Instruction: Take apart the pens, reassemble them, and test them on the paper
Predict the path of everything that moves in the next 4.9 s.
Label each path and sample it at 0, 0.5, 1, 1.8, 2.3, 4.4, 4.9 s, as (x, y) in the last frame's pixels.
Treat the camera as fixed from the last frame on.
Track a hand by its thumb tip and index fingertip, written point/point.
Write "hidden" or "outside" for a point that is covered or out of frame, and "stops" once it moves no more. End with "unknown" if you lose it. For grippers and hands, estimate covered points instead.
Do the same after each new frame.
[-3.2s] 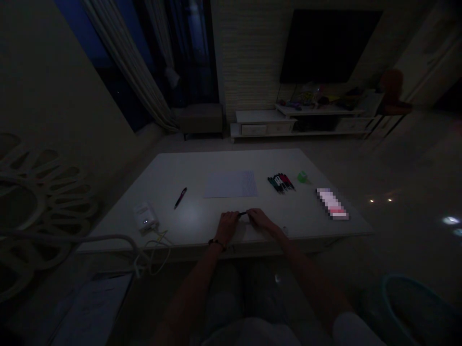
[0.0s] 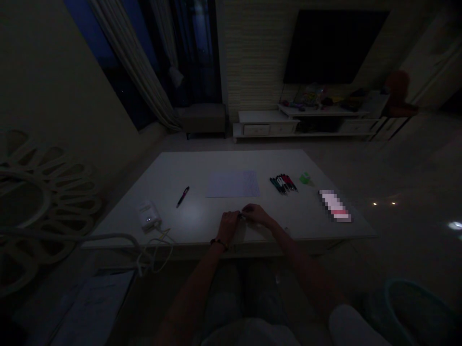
short black pen grip: hidden hidden (243, 213) (249, 201) stops
right hand: (241, 213)/(243, 215) (242, 213)/(243, 215) (243, 212)/(245, 214) (251, 203)/(250, 201) (261, 205)/(261, 196) (249, 204)/(247, 217) (248, 214)/(246, 217)

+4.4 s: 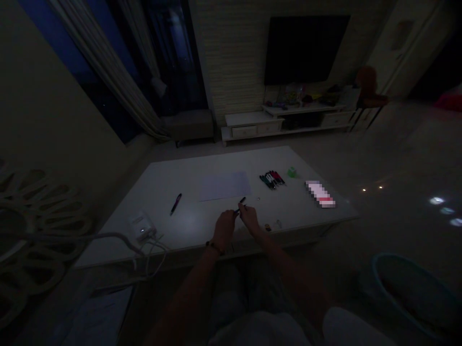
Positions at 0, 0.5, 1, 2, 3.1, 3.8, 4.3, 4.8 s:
slim black pen front section: (238, 210) hidden hidden (239, 214) (240, 216) (240, 216) (257, 205) (249, 199)
left hand: (236, 215)/(235, 216) (237, 214)/(237, 220) (235, 215)/(237, 215) (236, 218)/(237, 217) (234, 222)/(236, 221) (235, 222)/(236, 220) (231, 223)/(236, 214) (230, 222)/(233, 214)
right hand: (240, 203)/(239, 216) (240, 212)/(239, 215) (239, 207)/(238, 215) (239, 212)/(242, 214) (240, 216)/(242, 215) (240, 215)/(243, 214) (259, 205)/(261, 203) (252, 200)/(252, 198)

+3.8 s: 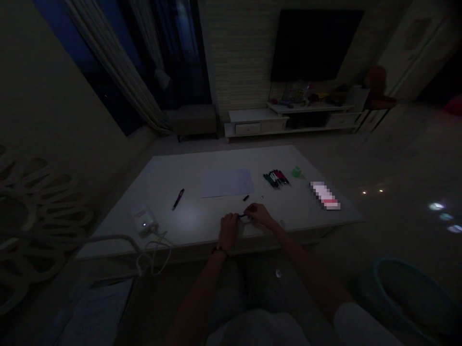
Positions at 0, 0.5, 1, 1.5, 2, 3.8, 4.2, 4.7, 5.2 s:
blue pen barrel: (238, 216) (237, 213) (235, 213) (240, 217) (235, 216) (230, 211) (231, 211) (227, 207) (229, 206)
slim black pen front section: (243, 214) (261, 204) (253, 198) stops
left hand: (238, 220)/(239, 218) (234, 221)/(239, 212) (233, 220)/(237, 212) (239, 220)/(241, 218) (237, 217)/(238, 217) (188, 227)/(187, 221) (231, 214)/(231, 207) (228, 208)/(229, 203) (229, 209)/(231, 206)
right hand: (244, 213)/(246, 212) (263, 204)/(265, 202) (256, 198)/(256, 197) (250, 214)/(250, 214) (252, 201)/(252, 200) (312, 222)/(315, 213) (264, 211)/(262, 209) (252, 203)/(251, 203) (249, 206)/(245, 206)

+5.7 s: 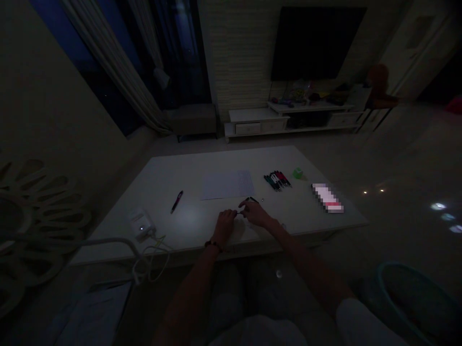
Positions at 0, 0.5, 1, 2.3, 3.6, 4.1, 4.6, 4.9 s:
slim black pen front section: (254, 199) (254, 199) (254, 199) hidden (254, 200) (251, 207) (250, 206) (241, 209)
thin pen refill: (239, 212) (240, 212) (231, 206) (239, 208) (239, 208) (241, 208) (241, 208) hidden
left hand: (234, 218)/(238, 214) (238, 218)/(239, 214) (229, 211)/(231, 208) (234, 216)/(236, 214) stops
right hand: (242, 213)/(239, 209) (241, 213)/(239, 208) (255, 202)/(255, 200) (245, 207)/(243, 207) (256, 201)/(256, 201) (253, 207)/(252, 206) (251, 207)/(249, 205) (242, 211)/(242, 209)

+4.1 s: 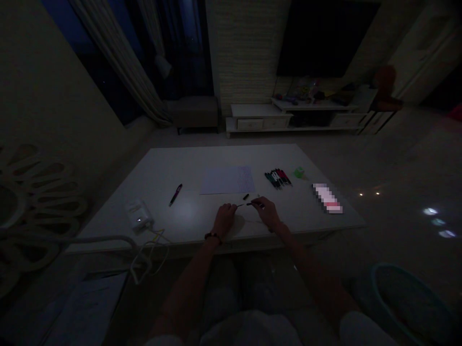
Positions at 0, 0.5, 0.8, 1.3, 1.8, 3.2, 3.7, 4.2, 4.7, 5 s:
slim black pen front section: (251, 204) (250, 202) (241, 206) (240, 207) hidden (240, 207) stops
right hand: (253, 204)/(252, 203) (251, 203)/(249, 202) (242, 207)/(242, 205) (239, 205)/(241, 210) (241, 205)/(242, 212) (239, 208)/(243, 212) (242, 204)/(242, 209) (246, 199)/(245, 198) (244, 204)/(243, 201) (244, 205)/(243, 203)

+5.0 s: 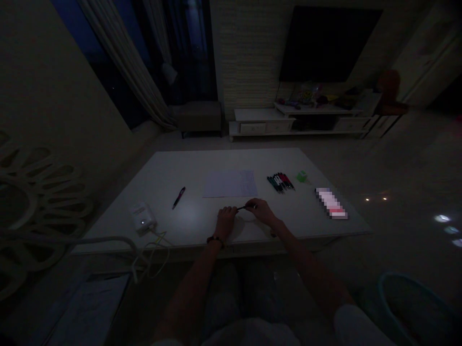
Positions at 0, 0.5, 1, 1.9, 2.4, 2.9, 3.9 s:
small silver pen tip: hidden hidden (262, 200) (244, 208) (244, 209) hidden hidden
left hand: (237, 213)/(237, 213) (236, 214)/(238, 208) (235, 213)/(237, 210) (236, 214)/(238, 211) (236, 215)/(239, 212) (236, 216)/(239, 213) (238, 199)/(247, 203)
right hand: (247, 208)/(245, 207) (239, 211)/(240, 207) (258, 203)/(262, 199) (245, 209)/(244, 207) (243, 207)/(244, 214) (244, 207)/(245, 215) (243, 212)/(240, 208)

